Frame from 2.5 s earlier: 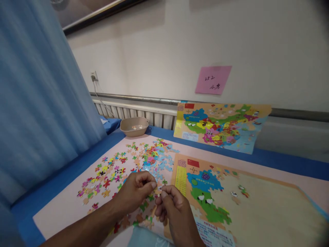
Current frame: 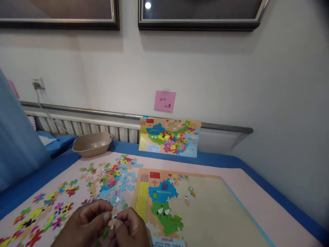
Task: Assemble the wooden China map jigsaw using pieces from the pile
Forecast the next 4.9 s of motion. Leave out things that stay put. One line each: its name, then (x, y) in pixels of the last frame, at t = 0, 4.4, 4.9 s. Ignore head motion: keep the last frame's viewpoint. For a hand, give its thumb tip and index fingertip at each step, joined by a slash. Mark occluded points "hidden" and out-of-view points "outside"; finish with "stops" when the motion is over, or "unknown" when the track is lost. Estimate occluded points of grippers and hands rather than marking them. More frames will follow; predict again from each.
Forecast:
left hand: (113, 210)/(111, 213) (94, 198)/(95, 199) unknown

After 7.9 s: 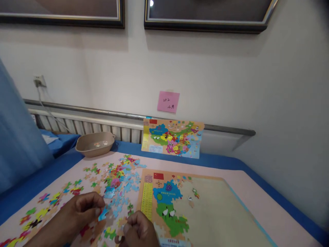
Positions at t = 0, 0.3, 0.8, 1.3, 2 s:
small pale jigsaw piece: hidden (123, 229) (121, 227) (124, 225) (109, 243)
blue jigsaw piece: (103, 213) (99, 206) (97, 205) (100, 203) (100, 204)
left hand: (104, 207)/(101, 209) (97, 204)/(98, 202) (94, 203)/(99, 200) (101, 200)/(98, 200) (101, 202)/(98, 201)

